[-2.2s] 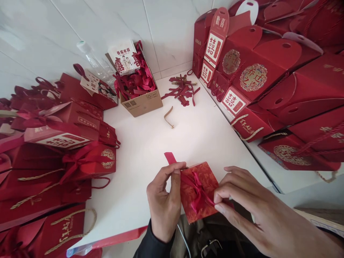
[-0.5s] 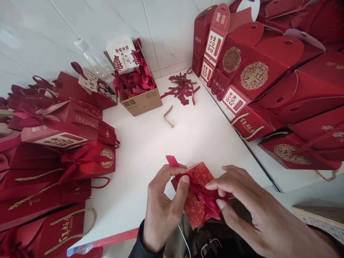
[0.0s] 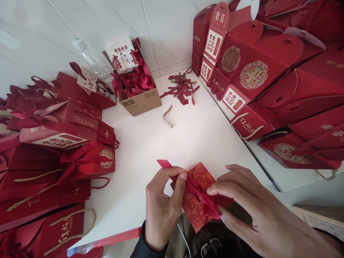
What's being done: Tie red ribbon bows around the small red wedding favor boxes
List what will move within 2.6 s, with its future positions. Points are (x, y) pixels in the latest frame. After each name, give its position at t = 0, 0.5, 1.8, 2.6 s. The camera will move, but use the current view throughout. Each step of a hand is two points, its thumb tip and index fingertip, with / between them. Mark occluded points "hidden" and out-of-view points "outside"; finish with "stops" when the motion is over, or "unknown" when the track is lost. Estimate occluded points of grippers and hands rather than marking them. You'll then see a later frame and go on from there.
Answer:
small red floral-patterned favor box: (198, 195) (198, 195) (192, 184) (192, 190)
red satin ribbon bow: (200, 193) (200, 195) (195, 187) (197, 187)
left hand: (184, 173)/(188, 175) (182, 172)/(186, 175) (186, 194)/(192, 178) (173, 169)/(177, 178)
right hand: (218, 200)/(207, 198) (215, 206)/(208, 210) (212, 200)/(206, 190) (217, 199)/(215, 197)

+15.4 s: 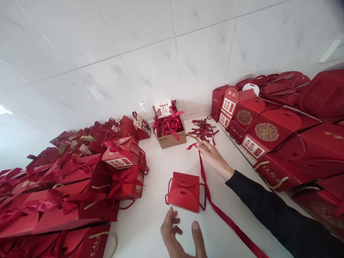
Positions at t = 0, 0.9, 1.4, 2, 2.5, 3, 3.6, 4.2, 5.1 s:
small red favor box with cord handles: (185, 191) (185, 191) (185, 191) (199, 203) (199, 204) (200, 204) (199, 205) (201, 207) (202, 208)
long red satin ribbon: (209, 197) (225, 224) (226, 224) (234, 219) (233, 217) (232, 218) (223, 212) (199, 201) (190, 201)
left hand: (188, 218)/(171, 204) (217, 230)/(217, 219) (214, 218)/(202, 204) (192, 212)/(188, 191) (187, 210)/(198, 199) (197, 208)/(203, 194) (192, 207)/(186, 190) (182, 207)/(178, 197) (181, 204)/(182, 198)
right hand: (193, 144)/(192, 145) (236, 234)/(244, 246) (235, 224)/(222, 215) (217, 201)/(228, 216) (215, 196)/(228, 213) (210, 203)/(218, 212) (198, 195)/(198, 202) (190, 198)/(193, 207) (189, 198)/(193, 208)

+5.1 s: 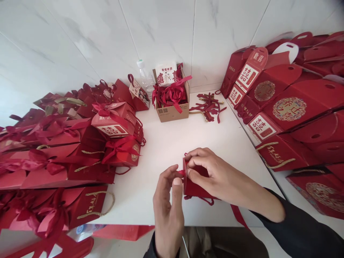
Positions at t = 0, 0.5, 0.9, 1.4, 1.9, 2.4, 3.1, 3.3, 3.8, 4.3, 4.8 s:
small red favor box with cord handles: (198, 180) (201, 179) (201, 179) (201, 179) (201, 179) (201, 179) (205, 182) (205, 181) (205, 184) stops
long red satin ribbon: (187, 173) (185, 176) (199, 176) (205, 177) (206, 179) (209, 176) (206, 173) (209, 177) (200, 180) (201, 178) (204, 181)
left hand: (177, 176)/(178, 170) (139, 182)/(135, 187) (153, 188)/(160, 194) (191, 180)/(196, 177) (183, 176)/(188, 176) (196, 174)/(199, 170) (205, 170)/(215, 178) (207, 172)/(213, 175) (197, 174)/(208, 173) (197, 176)/(199, 176) (187, 186)/(185, 188)
right hand: (186, 171)/(189, 180) (229, 184)/(222, 164) (224, 184)/(223, 190) (230, 183)/(228, 187) (229, 183)/(238, 200) (233, 171)/(249, 199) (219, 172)/(212, 174) (224, 176)/(223, 184) (207, 171)/(196, 173) (216, 177)/(217, 179) (243, 180)/(251, 186)

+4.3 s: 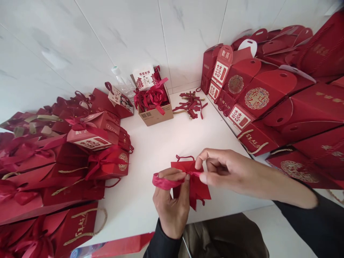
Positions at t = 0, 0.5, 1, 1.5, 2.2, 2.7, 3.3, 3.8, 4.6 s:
long red satin ribbon: (186, 177) (192, 179) (188, 181) (192, 181) (193, 183) (198, 179) (194, 181) (195, 180) (196, 179)
left hand: (184, 176)/(184, 176) (176, 187)/(174, 190) (129, 178)/(136, 161) (185, 194)/(179, 201) (170, 188)/(174, 189) (157, 165)/(161, 163) (162, 132)/(171, 132) (176, 179)/(181, 184) (177, 177)/(177, 175)
right hand: (198, 174)/(201, 176) (227, 171)/(235, 175) (213, 160)/(211, 174) (214, 178)/(207, 167) (215, 171)/(206, 170) (222, 150)/(214, 138) (201, 131)/(194, 133) (209, 175)/(199, 170) (213, 174)/(209, 176)

